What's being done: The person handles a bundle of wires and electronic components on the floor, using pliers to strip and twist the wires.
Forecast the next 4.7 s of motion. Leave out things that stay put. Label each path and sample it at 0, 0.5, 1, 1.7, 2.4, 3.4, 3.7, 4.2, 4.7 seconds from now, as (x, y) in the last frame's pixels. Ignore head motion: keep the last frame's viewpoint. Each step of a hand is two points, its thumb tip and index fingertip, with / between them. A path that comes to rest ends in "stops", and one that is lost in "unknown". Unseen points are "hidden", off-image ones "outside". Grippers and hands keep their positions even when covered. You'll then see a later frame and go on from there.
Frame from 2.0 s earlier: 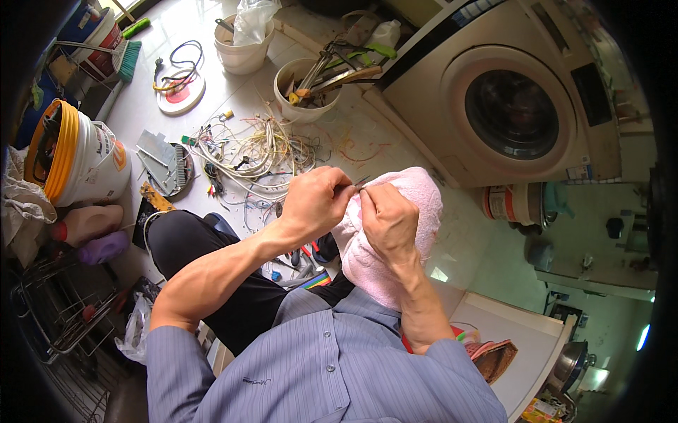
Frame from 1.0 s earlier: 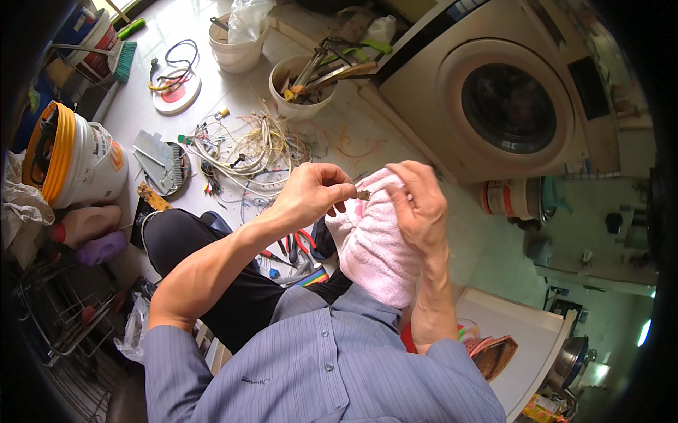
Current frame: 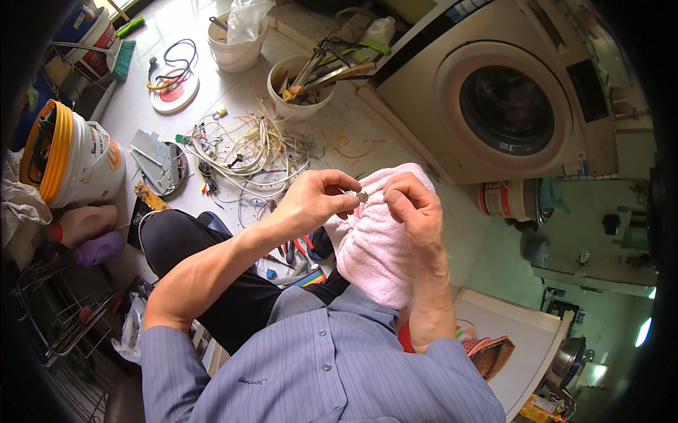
small copper wire coil component: (360, 197) (355, 188) (356, 196) (353, 196) (358, 204) (350, 186) (358, 186) (365, 203) (357, 196)
left hand: (356, 201)/(358, 193) (352, 192)/(353, 187) (357, 207)/(355, 192) (352, 203)/(349, 173) (354, 208)/(356, 185) (343, 178)/(353, 169) (345, 179)/(354, 175) (359, 208)/(365, 193) (353, 214)/(361, 184)
right hand: (390, 196)/(382, 196) (415, 191)/(410, 199) (364, 195)/(363, 196) (363, 196)/(364, 202) (381, 193)/(378, 201) (361, 202)/(354, 199) (384, 197)/(376, 203) (377, 192)/(369, 198) (374, 189)/(369, 196)

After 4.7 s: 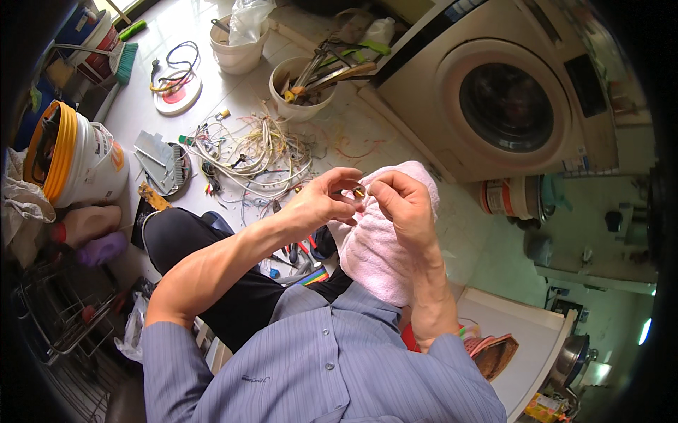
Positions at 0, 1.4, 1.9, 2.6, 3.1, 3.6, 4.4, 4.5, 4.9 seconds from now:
small copper wire coil component: (359, 192) (354, 187) (368, 183) (360, 178) (361, 186) (358, 189) (355, 174) (347, 170) (345, 183)
left hand: (355, 210)/(363, 181) (349, 192)/(349, 186) (363, 185)/(370, 189) (354, 184)/(354, 178) (353, 190)/(349, 184) (349, 193)/(346, 184) (351, 180)/(347, 179) (345, 175)/(340, 174) (323, 189)/(332, 168)
right hand: (376, 185)/(371, 192) (386, 197)/(381, 202) (429, 223)/(425, 220) (364, 198)/(363, 189) (384, 175)/(379, 178) (378, 180)/(370, 175) (383, 196)/(383, 197) (370, 218)/(370, 220) (380, 181)/(379, 185)

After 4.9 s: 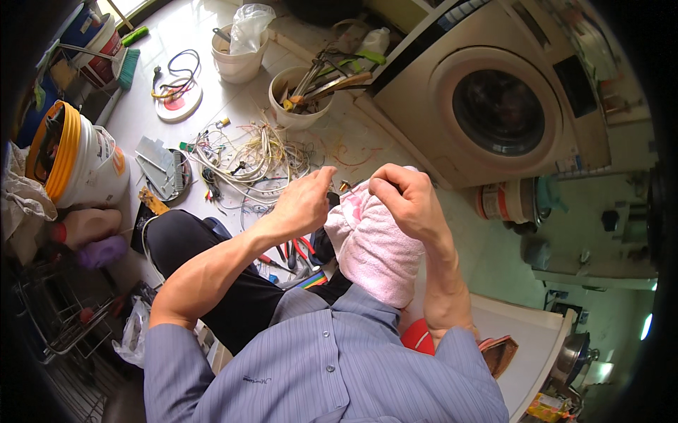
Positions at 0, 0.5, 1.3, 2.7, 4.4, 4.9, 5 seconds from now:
small copper wire coil component: (343, 187) (330, 181) (302, 197) (297, 201) (284, 203) stops
left hand: (322, 193)/(331, 173) (304, 164)/(313, 137) (302, 151)/(307, 129) (282, 124)/(287, 110) (291, 134)/(294, 123) (294, 138)/(297, 127) (298, 141)/(301, 131)
right hand: (376, 183)/(375, 187) (361, 176)/(361, 179) (341, 189)/(342, 192) (350, 185)/(351, 190) (341, 191)/(341, 193) (347, 186)/(347, 189) (353, 181)/(352, 185)

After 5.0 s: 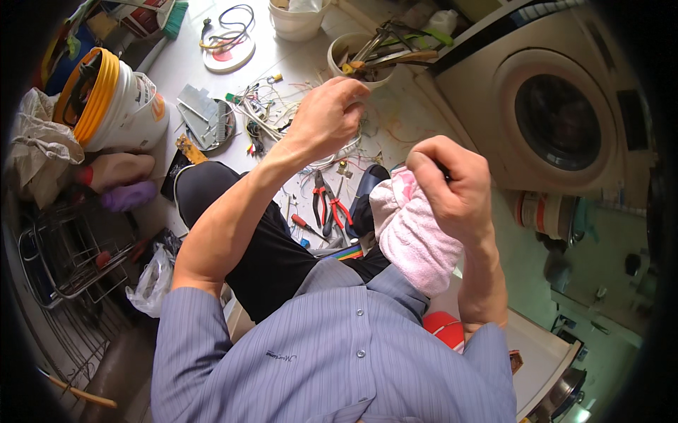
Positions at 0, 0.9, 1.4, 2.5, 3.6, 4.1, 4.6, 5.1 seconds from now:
small copper wire coil component: (343, 168) (392, 198) (399, 189) (384, 166) (393, 155) (392, 154) (393, 151) (412, 173)
left hand: (363, 106)/(367, 97) (392, 201)/(387, 202) (397, 195)/(412, 187) (383, 179)/(403, 120) (390, 162)/(387, 154) (388, 163)/(383, 147) (388, 158)/(381, 142) (401, 176)/(397, 160)
right hand: (425, 158)/(422, 162) (577, 201)/(570, 203) (498, 248)/(494, 245) (391, 189)/(393, 162) (406, 177)/(403, 173) (413, 192)/(409, 189) (426, 210)/(423, 206) (478, 200)/(474, 197)

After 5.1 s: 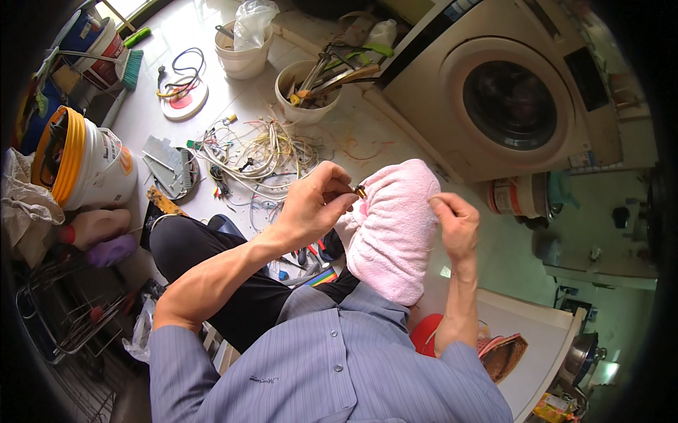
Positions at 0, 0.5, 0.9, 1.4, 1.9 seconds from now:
small copper wire coil component: (360, 191) (354, 181) stops
left hand: (350, 197)/(343, 183) (348, 188)/(344, 175) (338, 185)/(333, 169) (342, 188)/(336, 170) (344, 186)/(338, 168)
right hand: (433, 203)/(429, 201) (411, 203)/(424, 161) (350, 201)/(351, 196) (361, 215)/(358, 214) (362, 225)/(358, 227)

